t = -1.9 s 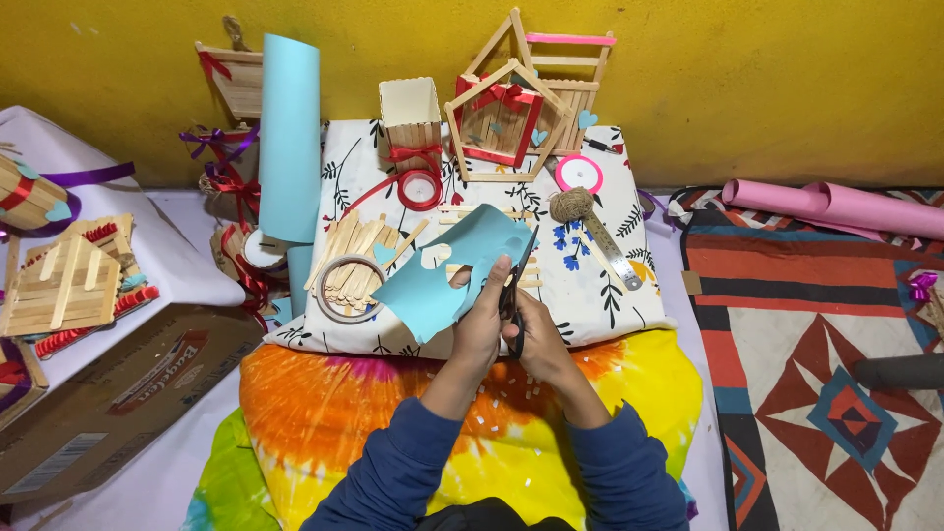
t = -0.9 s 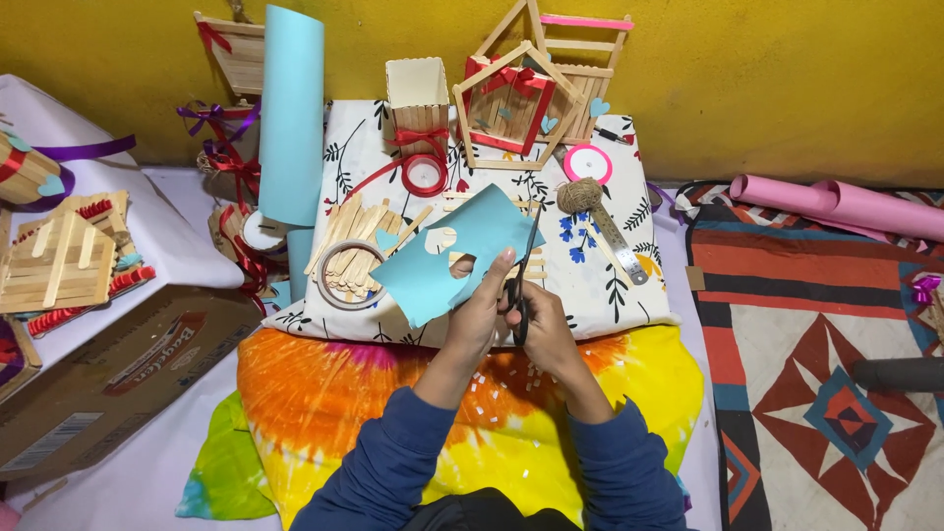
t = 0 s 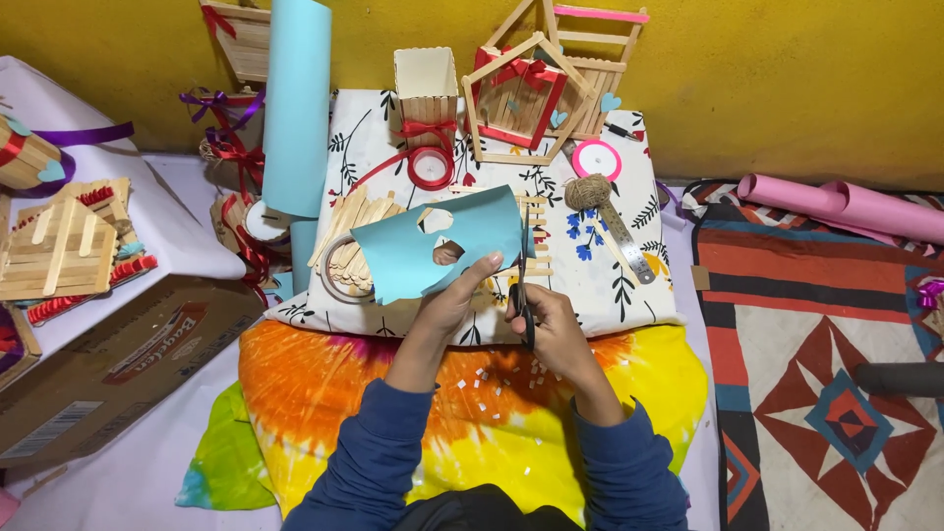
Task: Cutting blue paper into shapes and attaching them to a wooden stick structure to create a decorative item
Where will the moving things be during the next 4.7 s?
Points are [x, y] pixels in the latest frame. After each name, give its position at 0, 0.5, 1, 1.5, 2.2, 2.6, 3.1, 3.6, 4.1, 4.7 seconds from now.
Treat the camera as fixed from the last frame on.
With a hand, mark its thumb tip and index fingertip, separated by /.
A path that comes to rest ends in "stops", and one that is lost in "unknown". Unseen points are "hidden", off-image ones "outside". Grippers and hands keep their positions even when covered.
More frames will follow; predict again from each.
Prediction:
black-handled scissors: [522, 283] [523, 292] [516, 296] [509, 303] [510, 308] [510, 304] [603, 273] [606, 270] [608, 282] [523, 308]
blue paper sheet with cutouts: [441, 243] [445, 218] [448, 205] [454, 196] [485, 206] [491, 202] [457, 184] [516, 219] [526, 203] [490, 162]
left hand: [490, 258]/[492, 231] [488, 261]/[493, 254] [481, 258]/[470, 240] [467, 265]/[461, 244] [467, 271]/[474, 259] [467, 270]/[481, 244] [480, 235]/[461, 230] [534, 278]/[525, 260] [523, 276]/[513, 288] [486, 249]/[474, 263]
right hand: [509, 328]/[509, 321] [509, 333]/[517, 327] [507, 340]/[515, 333] [500, 350]/[519, 341] [497, 351]/[524, 350] [501, 344]/[528, 347] [553, 312]/[563, 295] [544, 280]/[566, 280] [552, 279]/[566, 285] [536, 351]/[524, 351]

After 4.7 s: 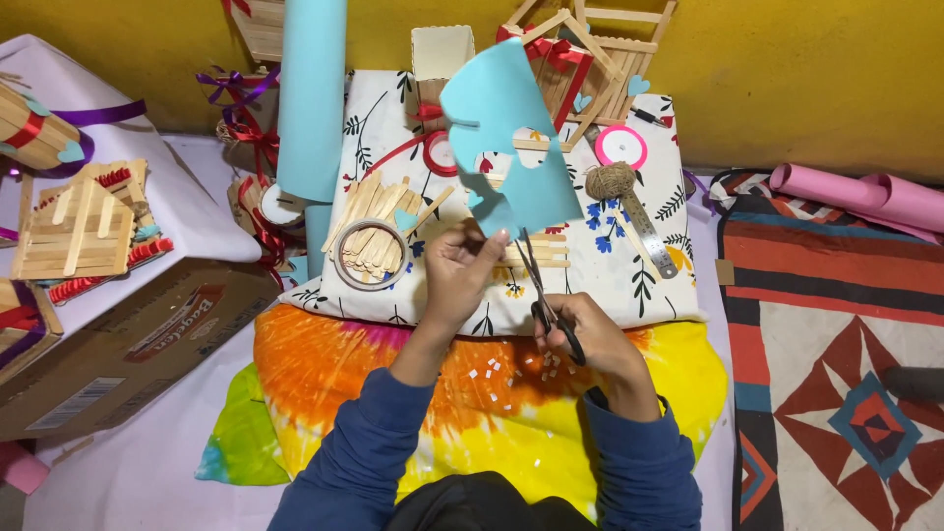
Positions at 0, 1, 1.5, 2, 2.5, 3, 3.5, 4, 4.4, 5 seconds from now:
blue paper sheet with cutouts: [510, 143] [572, 199] [563, 197] [537, 190] [514, 185] [527, 183] [541, 187] [558, 203] stops
left hand: [504, 233]/[491, 248] [516, 270]/[502, 278] [524, 273]/[512, 287] [523, 270]/[508, 287] [522, 264]/[515, 286] [519, 264]/[511, 282] [521, 266]/[507, 279] [523, 276]/[505, 283] [520, 277]/[502, 285] [525, 274]/[510, 282]
right hand: [552, 339]/[539, 338] [551, 346]/[558, 341] [550, 341]/[549, 340] [540, 330]/[529, 330] [518, 316]/[515, 322] [525, 325]/[523, 324] [524, 329]/[527, 329] [521, 345]/[526, 316] [524, 344]/[533, 320] [522, 335]/[532, 326]

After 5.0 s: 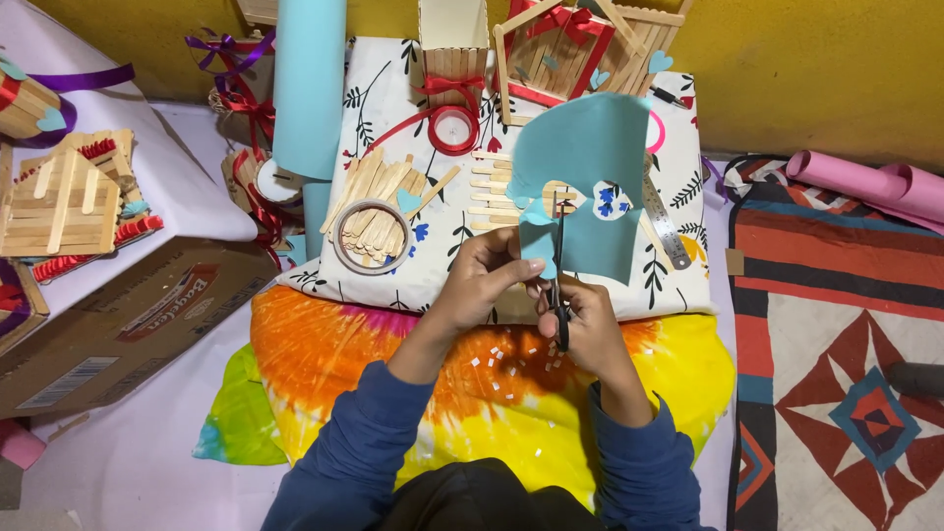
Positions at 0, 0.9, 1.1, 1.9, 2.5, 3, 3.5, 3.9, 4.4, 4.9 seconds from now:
black-handled scissors: [558, 283] [557, 292] [559, 293] [554, 299] [583, 316] [571, 284] [596, 271] [601, 260] [543, 304] [546, 300]
blue paper sheet with cutouts: [581, 187] [591, 218] [603, 240] [585, 250] [547, 198] [563, 293] [569, 285] [564, 268] [524, 223] [503, 202]
small blue paper heart: hidden hidden hidden hidden hidden hidden hidden [549, 261] [496, 230] [495, 229]
left hand: [538, 265]/[521, 273] [518, 256]/[501, 267] [524, 271]/[505, 277] [509, 265]/[491, 271] [493, 230]/[488, 242] [527, 298]/[519, 304] [539, 285]/[541, 279] [545, 267]/[540, 265] [490, 234]/[490, 231] [493, 235]/[491, 237]
right hand: [532, 330]/[541, 318] [550, 324]/[570, 336] [540, 322]/[576, 340] [550, 326]/[548, 305] [585, 365]/[593, 351] [550, 301]/[573, 288] [555, 284]/[577, 274] [556, 269]/[580, 267] [565, 341]/[552, 353] [551, 336]/[552, 349]

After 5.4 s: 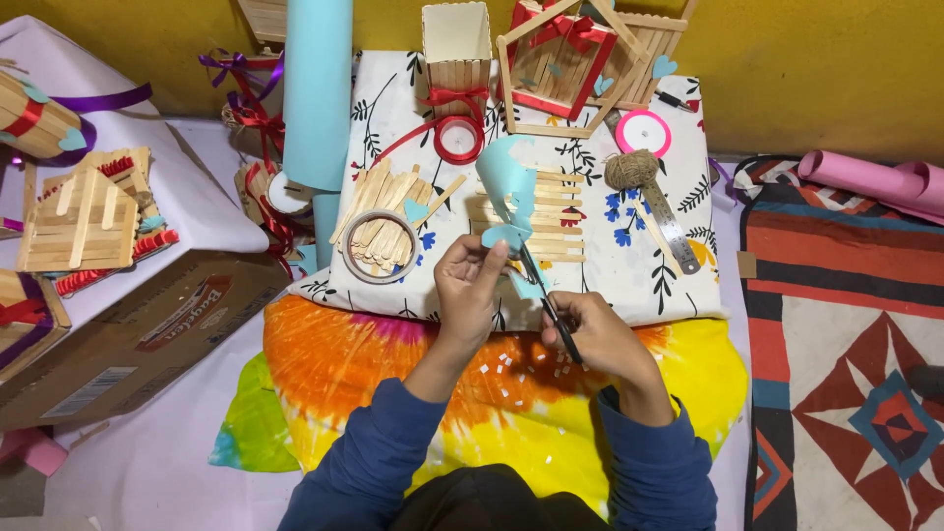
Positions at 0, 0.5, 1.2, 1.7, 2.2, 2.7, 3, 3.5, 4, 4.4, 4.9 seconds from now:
black-handled scissors: [546, 298] [540, 289] [509, 293] [480, 277] [537, 256] [518, 206] [496, 200] [606, 234] stops
blue paper sheet with cutouts: [510, 198] [512, 197] [483, 216] [463, 210] [465, 251] [444, 195] [416, 195] [425, 204] stops
small blue paper heart: [504, 236] [508, 243] [469, 248] [425, 233] [393, 237] [370, 246] [407, 229] [551, 250] [552, 252] [550, 258] [555, 266]
left hand: [501, 246]/[500, 250] [511, 251]/[508, 255] [471, 254]/[467, 260] [425, 235]/[422, 247] [393, 240]/[391, 255] [371, 250]/[373, 262] [428, 240]/[425, 250] [544, 255]/[542, 252] [552, 262]/[551, 253] [547, 253]/[549, 257] [550, 274]/[551, 260]
right hand: [534, 340]/[550, 336] [535, 324]/[549, 332] [496, 320]/[524, 336] [469, 310]/[500, 324] [507, 288]/[532, 284] [485, 230]/[504, 225] [465, 221]/[486, 219] [561, 260]/[583, 254] [564, 255]/[585, 252] [562, 256]/[580, 253] [565, 261]/[574, 250]

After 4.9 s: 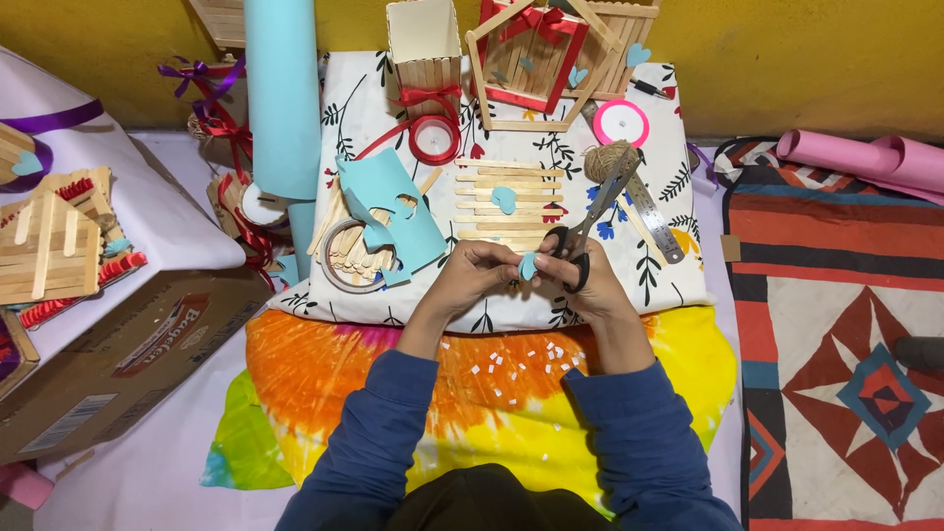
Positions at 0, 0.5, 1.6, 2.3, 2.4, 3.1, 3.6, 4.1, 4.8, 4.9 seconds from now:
black-handled scissors: [578, 236] [584, 224] [539, 260] [564, 234] [564, 234] [574, 227] [566, 230] [563, 231] stops
small blue paper heart: [528, 265] [512, 239] [518, 247] [527, 247] [527, 247] [526, 252] [523, 255] [520, 253] hidden hidden
left hand: [523, 274]/[523, 261] [501, 240]/[503, 233] [515, 246]/[518, 251] [518, 241]/[518, 234] [517, 242]/[517, 239] [513, 245]/[515, 252] [516, 253]/[515, 252] [515, 251]/[513, 259] [519, 263]/[514, 260] [523, 263]/[518, 256]
right hand: [538, 260]/[546, 248] [551, 238]/[563, 233] [520, 269]/[524, 254] [530, 254]/[536, 254] [532, 254]/[536, 254] [535, 242]/[539, 246] [531, 253]/[533, 256] stops

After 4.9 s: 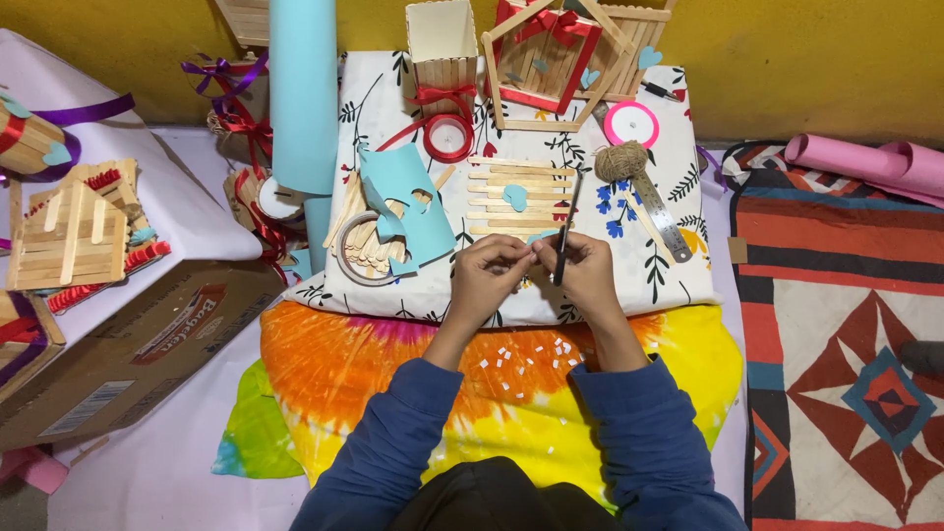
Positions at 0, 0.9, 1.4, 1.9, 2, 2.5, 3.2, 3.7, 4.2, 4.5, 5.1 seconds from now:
black-handled scissors: [566, 230] [538, 264] [537, 277] stops
small blue paper heart: hidden [507, 226] [527, 246] [527, 251] [526, 251] [522, 250] stops
left hand: [533, 259]/[528, 253] [502, 231]/[499, 230] [519, 250]/[514, 247] [523, 258]/[517, 253] [524, 258]/[517, 253] [519, 255]/[513, 252] [521, 256]/[514, 252] [519, 248]/[515, 240] [523, 248]/[519, 242] [518, 249]/[517, 238] [521, 252]/[520, 258]
right hand: [536, 247]/[542, 249] [532, 284]/[519, 298] [533, 306]/[517, 314] [530, 314]/[522, 319] [528, 314]/[520, 319] [533, 318]/[521, 324] [527, 312]/[531, 326] [523, 310]/[533, 327] [532, 312]/[538, 330] stops

